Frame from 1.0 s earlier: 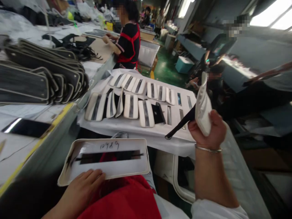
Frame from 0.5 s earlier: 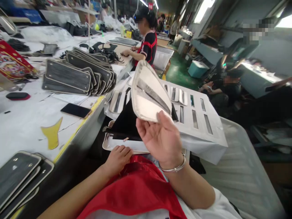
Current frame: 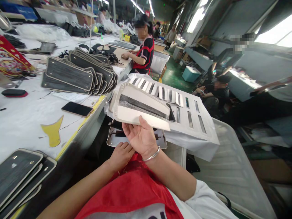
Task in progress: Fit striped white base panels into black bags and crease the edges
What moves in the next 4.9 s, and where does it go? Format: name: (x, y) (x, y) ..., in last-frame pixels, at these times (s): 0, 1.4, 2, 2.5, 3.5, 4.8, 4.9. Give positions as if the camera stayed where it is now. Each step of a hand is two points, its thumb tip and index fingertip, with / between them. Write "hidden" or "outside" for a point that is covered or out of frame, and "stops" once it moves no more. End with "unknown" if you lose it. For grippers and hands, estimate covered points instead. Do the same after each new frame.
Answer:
white base panel with dark stripe: (142, 108) (149, 122) (139, 134) (137, 133) (138, 131) (142, 132) (142, 132)
right hand: (140, 116)/(134, 113) (148, 121)/(148, 118) (136, 131)/(137, 123) (134, 132)/(133, 116) (120, 141)/(115, 134) stops

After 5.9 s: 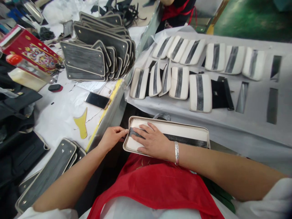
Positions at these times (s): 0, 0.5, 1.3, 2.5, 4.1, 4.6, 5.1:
white base panel with dark stripe: (168, 138) (163, 139) (163, 140) (161, 140) (160, 139) (157, 141) (156, 139)
black bag with cream-edged base: (167, 146) (161, 146) (162, 149) (159, 149) (159, 146) (156, 148) (155, 145)
left hand: (129, 131)/(127, 134) (134, 132)/(126, 134) (135, 136)/(146, 135) (153, 139)/(160, 133) (196, 157)/(202, 145) (195, 162)/(200, 145) (194, 160)/(200, 144)
right hand: (138, 150)/(132, 137) (138, 149)/(133, 135) (169, 127)/(168, 121) (164, 125)/(168, 128) (208, 137)/(195, 140) (211, 158)/(209, 162) (211, 156)/(209, 158)

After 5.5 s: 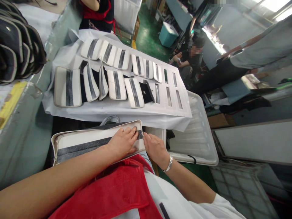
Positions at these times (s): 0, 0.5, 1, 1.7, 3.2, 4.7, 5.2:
white base panel with dark stripe: (99, 145) (98, 144) (98, 143) (102, 146) (104, 144) (105, 148) (106, 147)
black bag with cream-edged base: (100, 152) (99, 151) (98, 150) (103, 154) (106, 154) (107, 159) (107, 157)
left hand: (136, 148)/(138, 133) (136, 149)/(138, 133) (136, 148)/(138, 133) (126, 158)/(128, 148) (101, 165)/(104, 161) (50, 184)/(46, 196) (48, 183)/(45, 198)
right hand: (145, 138)/(144, 138) (143, 140)/(144, 140) (140, 134)/(145, 135) (140, 134)/(143, 128) (114, 159)/(119, 160) (111, 172)/(108, 166) (58, 211)/(62, 185)

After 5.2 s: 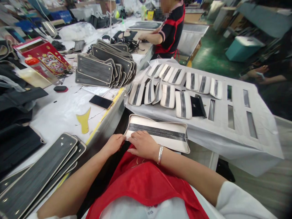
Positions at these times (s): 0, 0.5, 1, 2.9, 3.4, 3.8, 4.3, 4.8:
black bag with cream-edged base: (156, 139) (156, 139) (156, 143) (158, 144) stops
left hand: (126, 137)/(122, 144) (127, 135)/(124, 142) (160, 124)/(161, 122) (177, 127)/(175, 128) (174, 126)/(174, 125) (170, 124)/(175, 123) (172, 125)/(173, 125) (169, 126)/(171, 128)
right hand: (127, 153)/(130, 142) (130, 152)/(131, 135) (182, 124)/(179, 121) (189, 140)/(184, 141) unknown

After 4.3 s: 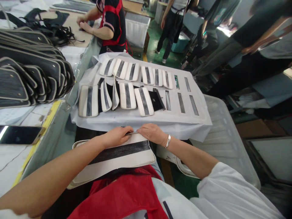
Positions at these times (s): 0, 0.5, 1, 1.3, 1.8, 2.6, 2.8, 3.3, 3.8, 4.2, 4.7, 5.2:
white base panel with dark stripe: (116, 153) (117, 153) (119, 152) (114, 151) (113, 152) (111, 152) (111, 153) (109, 156) (111, 156) stops
black bag with cream-edged base: (118, 169) (119, 169) (120, 169) (115, 169) (113, 170) (111, 170) (111, 172) (109, 165) (111, 165) (111, 164) (112, 164) (113, 168)
left hand: (130, 136)/(133, 134) (128, 137)/(132, 138) (135, 149)/(132, 133) (92, 139)/(99, 130) (82, 144)/(88, 141) (82, 150)/(89, 144) (84, 150)/(92, 142) (71, 189)/(79, 181) (71, 190)/(81, 186) (76, 184)/(79, 184) (84, 179)/(78, 181) (85, 177)/(80, 183)
right hand: (139, 133)/(137, 133) (140, 134)/(140, 135) (137, 141)/(134, 135) (118, 137)/(116, 136) (101, 139)/(102, 139) (103, 147)/(102, 144) (114, 146)/(111, 141) (92, 183)/(93, 176) (94, 182)/(100, 180) (94, 177)/(99, 176) (95, 174)/(97, 171) (112, 183)/(104, 176)

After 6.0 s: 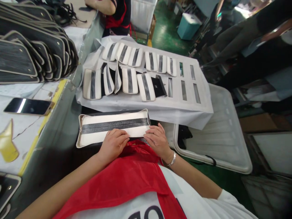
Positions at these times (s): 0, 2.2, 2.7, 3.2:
black bag with cream-edged base: (115, 141) (115, 145) (108, 147) (119, 139)
yellow plastic scraper: (6, 142) (6, 142) (90, 132) (160, 123)
left hand: (129, 139)/(130, 137) outside unknown
right hand: (146, 137)/(144, 137) (112, 139)/(118, 153) (110, 138)/(111, 146) (161, 112)/(156, 115)

